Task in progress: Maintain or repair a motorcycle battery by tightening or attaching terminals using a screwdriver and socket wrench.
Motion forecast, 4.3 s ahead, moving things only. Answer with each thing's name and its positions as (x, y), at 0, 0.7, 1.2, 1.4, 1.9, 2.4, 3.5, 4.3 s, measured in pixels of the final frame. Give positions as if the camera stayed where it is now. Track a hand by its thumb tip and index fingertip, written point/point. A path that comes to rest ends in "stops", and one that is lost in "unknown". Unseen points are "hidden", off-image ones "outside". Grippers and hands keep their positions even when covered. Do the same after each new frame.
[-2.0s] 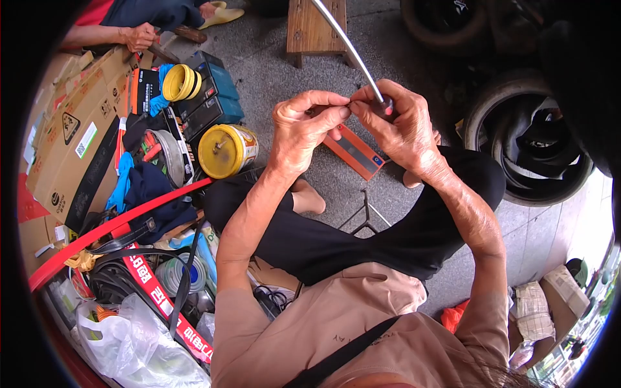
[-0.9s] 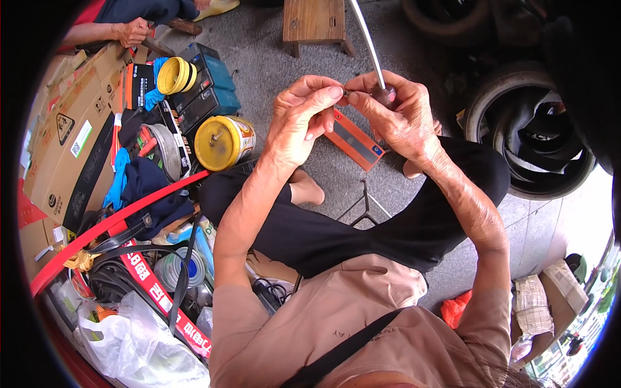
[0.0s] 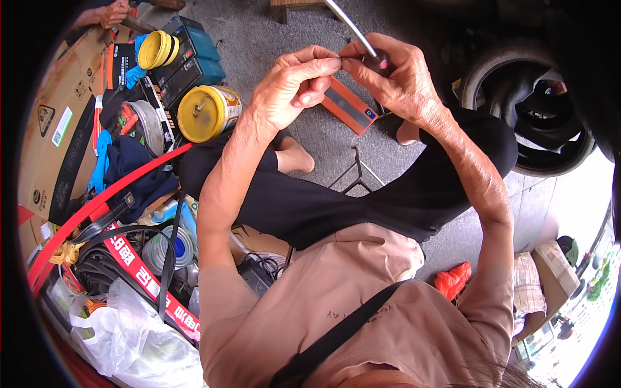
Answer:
red-handled screwdriver: (358, 35) (293, 52) hidden hidden hidden hidden hidden hidden
small terminal screw: (341, 58) (365, 97) (372, 111) (373, 111) (372, 110) (374, 111) hidden hidden
left hand: (331, 61)/(340, 62) (250, 9)/(284, 44) (177, 36)/(199, 36) (179, 36)/(201, 33) (190, 33)/(216, 33) (190, 32)/(215, 32) (204, 29)/(230, 31) (200, 30)/(227, 34)
right hand: (344, 68)/(348, 55) (348, 95)/(351, 92) (377, 111)/(379, 110) (377, 110)/(378, 108) (376, 111)/(377, 109) (380, 109)/(382, 107) (376, 112)/(384, 115) (371, 109)/(380, 111)

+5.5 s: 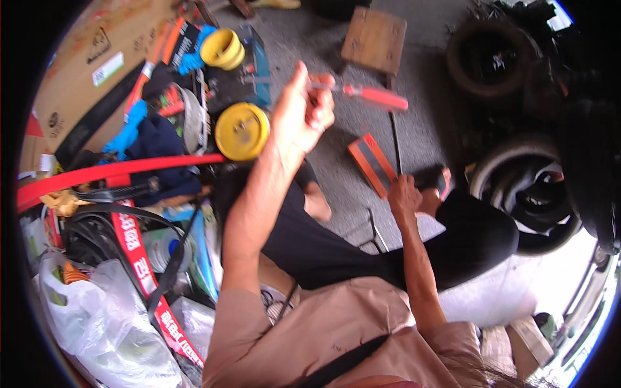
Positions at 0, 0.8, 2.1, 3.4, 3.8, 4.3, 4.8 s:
red-handled screwdriver: (335, 88) (334, 89) (347, 104) (351, 101) (345, 101) (346, 107) (348, 106)
left hand: (298, 65)/(331, 81) (305, 73)/(340, 83) (321, 87)/(356, 100) (319, 87)/(356, 96) (316, 87)/(351, 96) (320, 90)/(355, 101) (325, 90)/(361, 101)

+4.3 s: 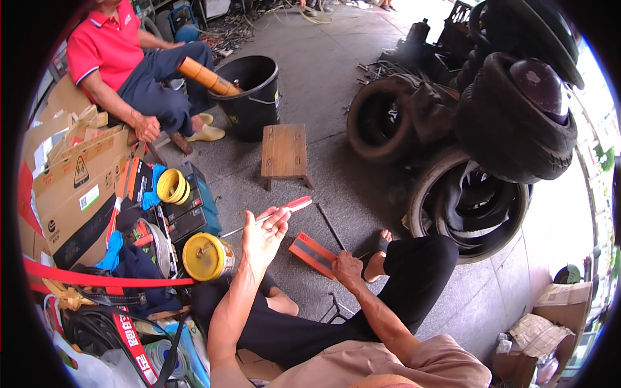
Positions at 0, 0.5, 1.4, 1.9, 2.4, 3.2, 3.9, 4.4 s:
red-handled screwdriver: (269, 216) (270, 215) (273, 215) (276, 221) (276, 222) (268, 213) (188, 223) (203, 235)
left hand: (246, 210)/(274, 209) (250, 208)/(279, 208) (252, 205)/(283, 205) (260, 212)/(291, 213) (260, 213)/(289, 212) (245, 204)/(274, 207) (143, 202)/(174, 221) (197, 193)/(183, 220)
right hand: (337, 259)/(341, 261) (339, 257)/(343, 259) (290, 237)/(288, 225) (283, 242)/(279, 237) (285, 242)/(285, 241) (317, 236)/(314, 238) (321, 315)/(324, 312) (358, 293)/(360, 297)

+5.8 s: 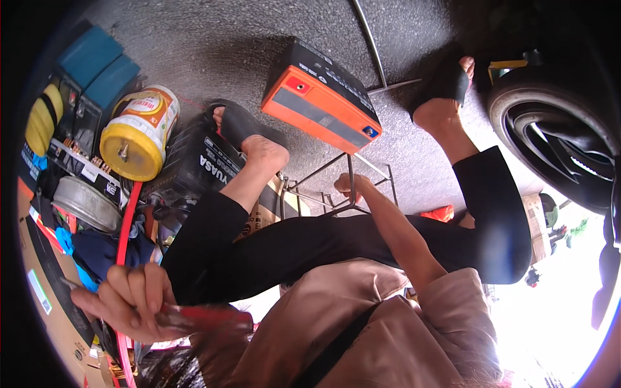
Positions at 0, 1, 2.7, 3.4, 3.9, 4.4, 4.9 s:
red-handled screwdriver: (155, 312) (276, 305) (211, 298) (172, 316) (179, 314) (183, 311) (181, 308)
left hand: (81, 293)/(117, 321) (352, 306)/(335, 294) (276, 369)/(301, 303) (139, 385)/(153, 382) (146, 379)/(165, 379) (146, 376)/(172, 378) (144, 374)/(170, 370)
right hand: (342, 189)/(345, 195) (349, 285)/(353, 287) (367, 204)/(361, 192) (321, 51)/(322, 38) (320, 48)/(329, 42) (314, 47)/(324, 39) (322, 53)/(317, 42)

